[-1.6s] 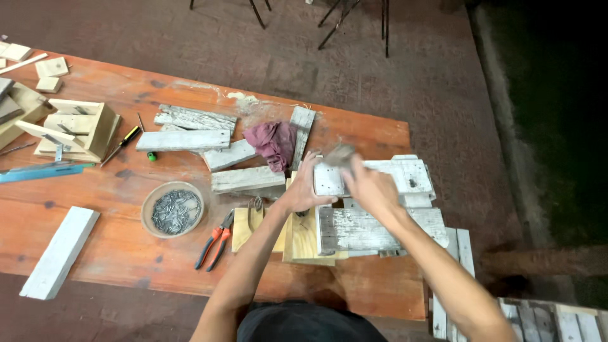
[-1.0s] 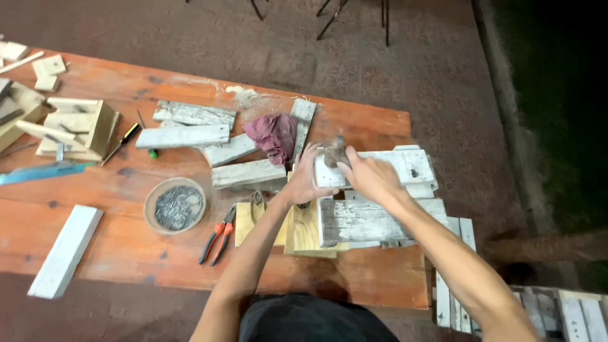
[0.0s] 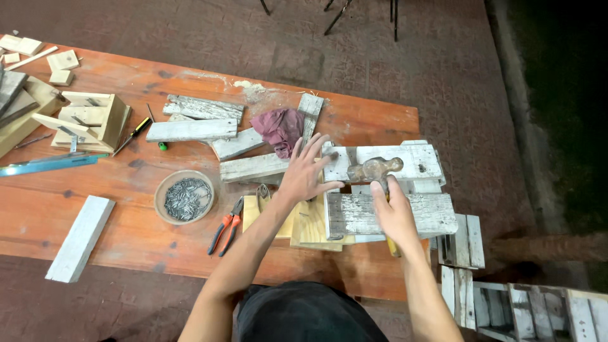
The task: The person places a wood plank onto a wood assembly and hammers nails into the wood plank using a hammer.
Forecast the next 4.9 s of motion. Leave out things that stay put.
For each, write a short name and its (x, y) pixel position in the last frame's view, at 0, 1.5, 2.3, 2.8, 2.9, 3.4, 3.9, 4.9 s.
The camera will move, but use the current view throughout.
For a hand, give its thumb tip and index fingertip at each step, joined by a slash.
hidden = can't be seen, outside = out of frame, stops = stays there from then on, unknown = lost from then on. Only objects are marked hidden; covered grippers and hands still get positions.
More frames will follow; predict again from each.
ball-peen hammer with yellow handle: (377, 174) (366, 175) (363, 170) (363, 170) (363, 169) (364, 169) (366, 168) (361, 166)
left hand: (343, 187)/(338, 158) (320, 178)/(321, 175) (328, 171)/(329, 162) (338, 173)/(339, 162) (334, 173)/(338, 160) (336, 175)/(338, 161) (334, 172)/(335, 150) (330, 175)/(331, 154)
right hand: (370, 187)/(372, 195) (357, 188)/(372, 181) (361, 185)/(371, 175) (360, 183)/(372, 174) (361, 183)/(372, 174) (360, 184)/(371, 173) (363, 182)/(374, 172) (361, 179)/(368, 174)

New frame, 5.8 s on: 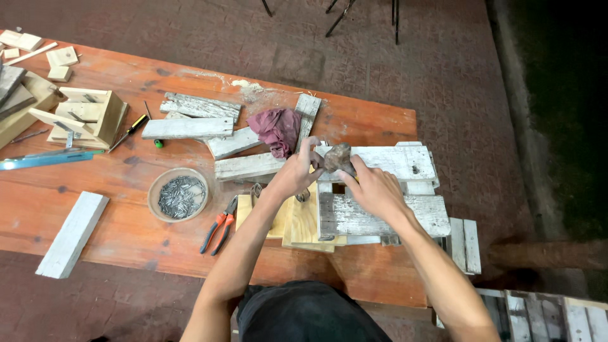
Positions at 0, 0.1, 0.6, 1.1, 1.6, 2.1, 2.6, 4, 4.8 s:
left hand: (319, 172)/(320, 147) (321, 173)/(320, 147) (321, 172)/(320, 149) (323, 172)/(321, 149) (327, 171)/(323, 151) (335, 188)/(323, 140) stops

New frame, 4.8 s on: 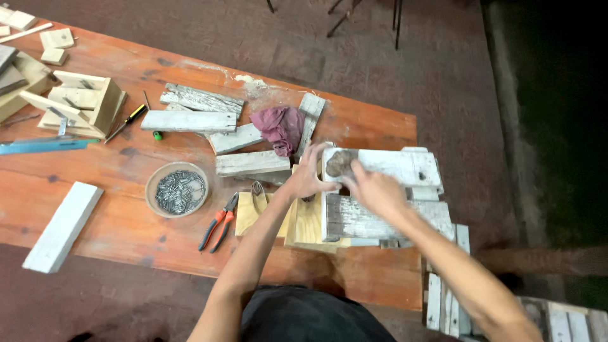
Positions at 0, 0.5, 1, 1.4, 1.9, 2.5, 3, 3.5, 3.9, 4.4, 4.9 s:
ball-peen hammer with yellow handle: (342, 165) (343, 164) (364, 161) (373, 166) (465, 177) (482, 185) (465, 176) (462, 174) (464, 176) (336, 177) (221, 179)
left hand: (340, 190)/(329, 146) (344, 192)/(330, 146) (342, 191)/(331, 149) (336, 168)/(330, 148) (334, 170)/(331, 147) (371, 198)/(370, 153) (389, 196)/(386, 152) (387, 195)/(385, 153) (388, 193)/(387, 146) (261, 179)/(260, 167) (182, 194)/(184, 188)
right hand: (343, 183)/(352, 170) (343, 183)/(352, 172) (366, 177)/(375, 163) (370, 180)/(380, 172) (452, 186)/(463, 182) (457, 190)/(463, 189) (450, 186)/(453, 182) (446, 186)/(449, 182) (452, 188)/(455, 178) (327, 198)/(333, 202) (214, 193)/(220, 188)

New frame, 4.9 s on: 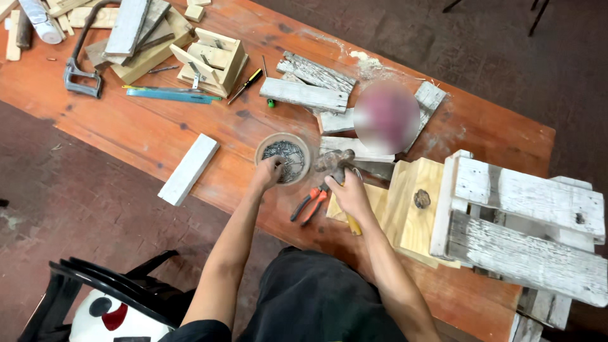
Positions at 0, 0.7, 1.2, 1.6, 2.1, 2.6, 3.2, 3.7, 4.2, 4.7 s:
ball-peen hammer with yellow handle: (336, 165) (334, 170) (344, 178) (412, 203) outside outside outside outside outside outside
small steel nail: hidden hidden hidden (372, 144) (552, 209) (568, 208) (589, 200) (583, 215) (573, 210) (575, 208)
left hand: (283, 165)/(285, 159) (290, 159)/(287, 155) (305, 150)/(291, 146) (384, 146)/(378, 146) (553, 213)/(553, 206) (567, 208)/(561, 203) (576, 216)/(567, 211) stops
right hand: (328, 178)/(333, 174) (328, 181)/(329, 185) (336, 187)/(339, 181) (406, 215)/(407, 211) outside outside outside outside outside outside

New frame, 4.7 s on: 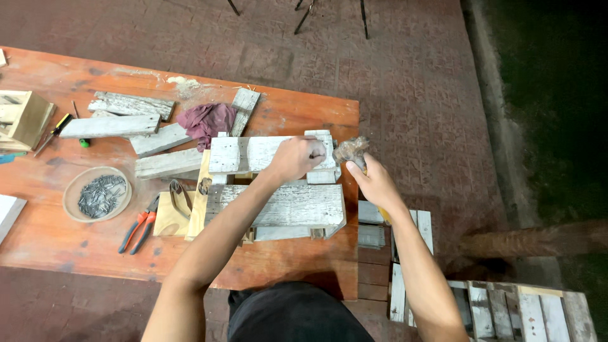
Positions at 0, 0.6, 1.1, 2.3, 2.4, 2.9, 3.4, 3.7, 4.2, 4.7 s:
ball-peen hammer with yellow handle: (353, 153) (344, 148) (340, 142) (323, 139) (324, 137) (324, 139) (332, 136) stops
left hand: (322, 160)/(315, 159) (313, 150)/(307, 151) (314, 149)/(306, 151) (315, 151)/(313, 151) (314, 151)/(313, 152) (314, 152)/(312, 151) (308, 159)/(300, 154) (299, 250)/(311, 244) (292, 202)/(298, 199) (298, 157)/(306, 169)
right hand: (351, 164)/(361, 168) (345, 159)/(354, 165) (342, 152)/(352, 159) (325, 151)/(336, 140) (327, 150)/(338, 140) (325, 151)/(337, 143) (334, 151)/(345, 155) (333, 149)/(344, 154) (332, 153)/(344, 151) (327, 150)/(339, 146)

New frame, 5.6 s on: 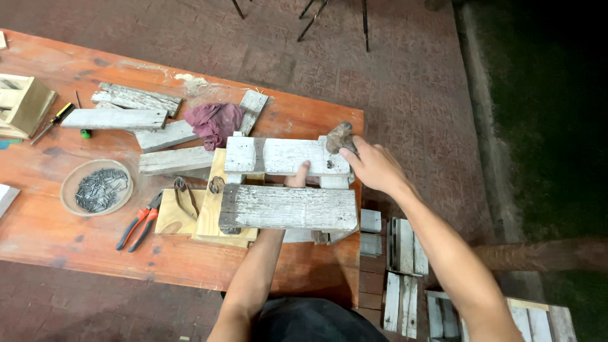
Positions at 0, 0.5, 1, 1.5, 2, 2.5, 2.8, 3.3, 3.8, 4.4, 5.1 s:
ball-peen hammer with yellow handle: (341, 140) (343, 136) (345, 137) (345, 140) (354, 142) (342, 143) (332, 147) (336, 146) (338, 146) (338, 140) (339, 148)
right hand: (340, 151)/(350, 144) (342, 148)/(352, 139) (344, 149)/(356, 140) (345, 155)/(357, 146) (356, 150)/(357, 161) (342, 155)/(351, 147) (336, 157)/(344, 149) (341, 159)/(348, 150) (341, 157)/(349, 148) (337, 151)/(348, 141) (342, 158)/(351, 148)

